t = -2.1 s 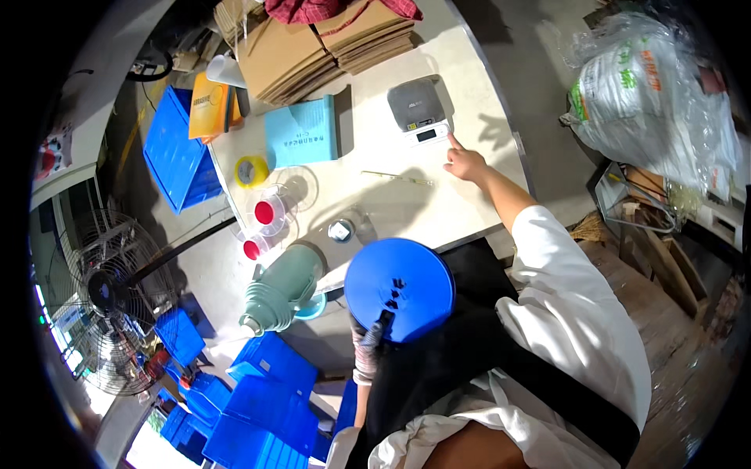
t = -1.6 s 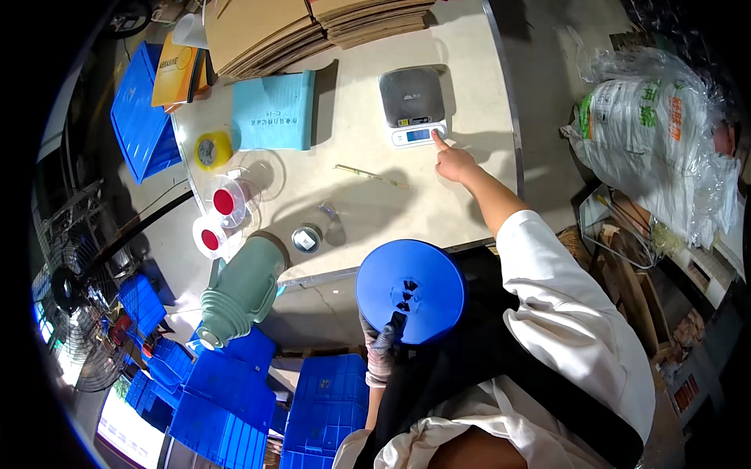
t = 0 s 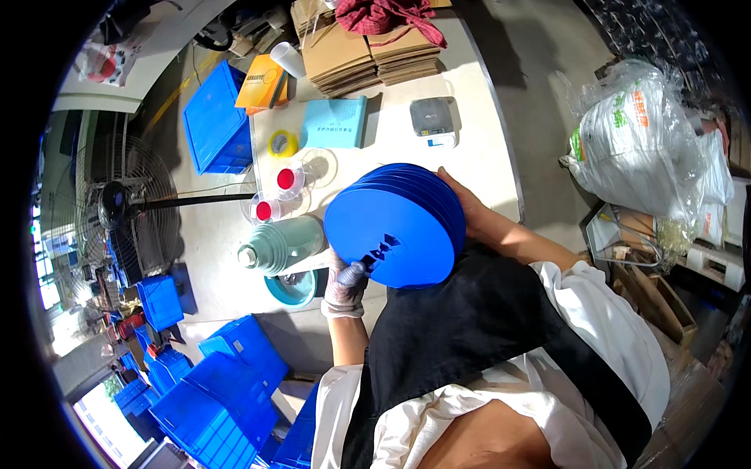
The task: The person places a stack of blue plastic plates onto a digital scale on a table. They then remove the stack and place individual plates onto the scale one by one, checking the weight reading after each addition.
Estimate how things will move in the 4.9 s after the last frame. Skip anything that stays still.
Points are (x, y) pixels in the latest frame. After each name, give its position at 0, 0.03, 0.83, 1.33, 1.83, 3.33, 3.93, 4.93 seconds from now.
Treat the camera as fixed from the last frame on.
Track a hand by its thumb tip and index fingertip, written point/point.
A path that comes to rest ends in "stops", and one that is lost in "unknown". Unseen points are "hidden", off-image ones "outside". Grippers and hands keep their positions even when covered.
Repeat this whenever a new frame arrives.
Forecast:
stack of round blue plastic plates: (395, 225) (395, 226) (396, 228) (405, 232) (423, 215) (430, 103) stops
left hand: (359, 267)/(351, 226) (359, 269)/(351, 227) (335, 257)/(364, 229) (339, 250)/(368, 229) (369, 224)/(389, 211) (397, 102)/(409, 104) (420, 261)/(421, 252) (385, 264)/(385, 259)
right hand: (440, 168)/(413, 183) (441, 168)/(413, 183) (447, 170)/(415, 176) (448, 194)/(432, 188) (480, 203)/(463, 194) (467, 89)/(454, 99) (512, 220)/(514, 226) (498, 231)/(504, 234)

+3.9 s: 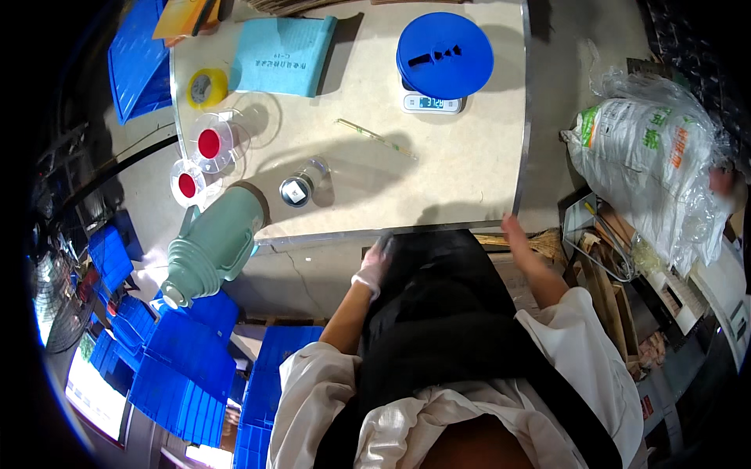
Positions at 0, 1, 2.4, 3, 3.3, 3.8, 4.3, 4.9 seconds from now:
left hand: (387, 250)/(390, 236) (343, 245)/(343, 235) (345, 244)/(347, 237) (346, 241)/(347, 235) (345, 243)/(343, 232) (346, 241)/(346, 233) (346, 242)/(349, 235) unknown
right hand: (507, 219)/(504, 217) (490, 238)/(495, 239) (475, 228)/(480, 221) stops

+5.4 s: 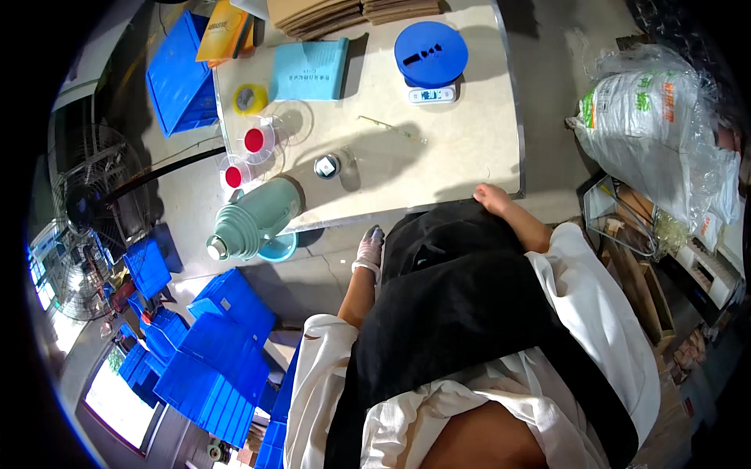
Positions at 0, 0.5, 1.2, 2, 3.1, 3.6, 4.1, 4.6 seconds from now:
stack of round blue plastic plates: (431, 55) (431, 55) (431, 55) (431, 55) (438, 150) (456, 168) stops
left hand: (379, 229)/(378, 225) (391, 191)/(364, 190) (405, 180)/(369, 182) (393, 158)/(383, 157) (395, 154)/(413, 157) (417, 173)/(423, 172) (404, 181)/(402, 183) (396, 181)/(393, 182)
right hand: (474, 194)/(477, 190) (459, 141)/(461, 128) (450, 127)/(454, 117) (462, 103)/(467, 98) (483, 148)/(464, 145) (493, 154)/(476, 151) (505, 146)/(505, 150) (513, 155)/(512, 143)

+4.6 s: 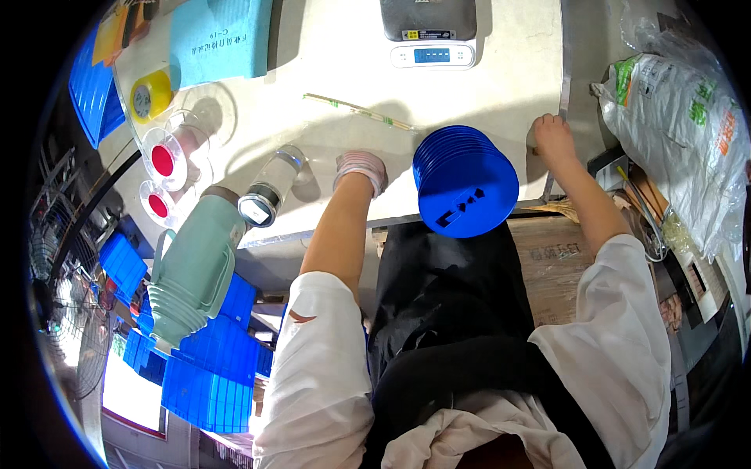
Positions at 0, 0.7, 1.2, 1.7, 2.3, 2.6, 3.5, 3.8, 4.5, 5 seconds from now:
right hand: (541, 145)/(542, 128) (541, 136)/(541, 131) (541, 140)/(541, 131) (541, 149)/(542, 131) (542, 141)/(541, 129) (541, 148)/(541, 128) (455, 99)/(435, 71) (427, 91)/(405, 59) (425, 96)/(405, 56) (419, 91)/(404, 58)

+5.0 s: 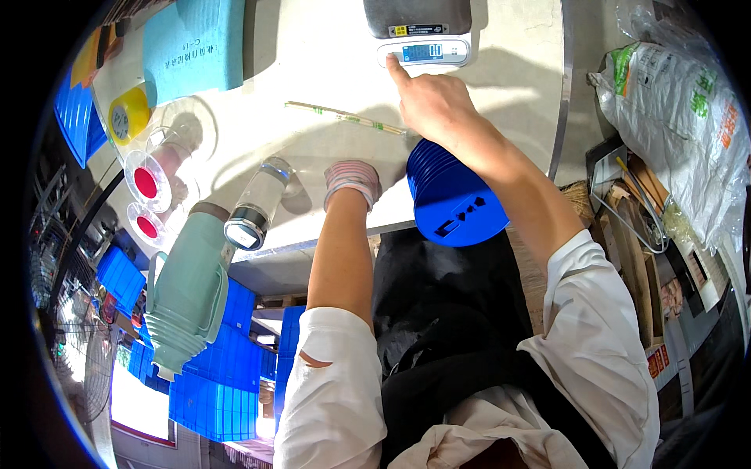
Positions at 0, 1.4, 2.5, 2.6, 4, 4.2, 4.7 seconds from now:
right hand: (412, 91)/(395, 55) (403, 105)/(392, 62) (399, 98)/(393, 55) (399, 99)/(392, 57) (387, 104)/(382, 60) (381, 123)/(374, 80) (394, 114)/(393, 71)

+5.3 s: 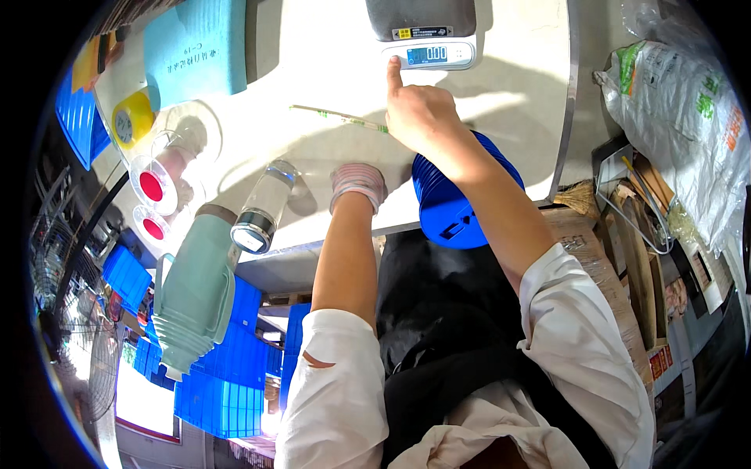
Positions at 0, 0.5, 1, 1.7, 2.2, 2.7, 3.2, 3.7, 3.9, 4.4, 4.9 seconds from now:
stack of round blue plastic plates: (462, 192) (462, 192) (462, 192) (462, 192) (462, 192) (462, 192) (462, 192) (466, 187) (471, 190) (485, 199) (479, 7)
left hand: (373, 189)/(367, 188) (373, 189)/(367, 190) (373, 186)/(368, 186) (372, 190)/(368, 187) (373, 192)/(368, 187) (373, 193)/(367, 190) (373, 195)/(366, 189) (388, 159)/(398, 160) (414, 147)/(425, 149) (431, 160)/(434, 158) (339, 12)/(396, 4)
right hand: (399, 104)/(398, 61) (391, 134)/(387, 89) (395, 121)/(396, 76) (398, 109)/(401, 62) (397, 119)/(396, 71) (393, 121)/(393, 76) (518, 139)/(510, 119) (526, 180)/(504, 168) (527, 188)/(506, 174) (543, 180)/(513, 166) outside

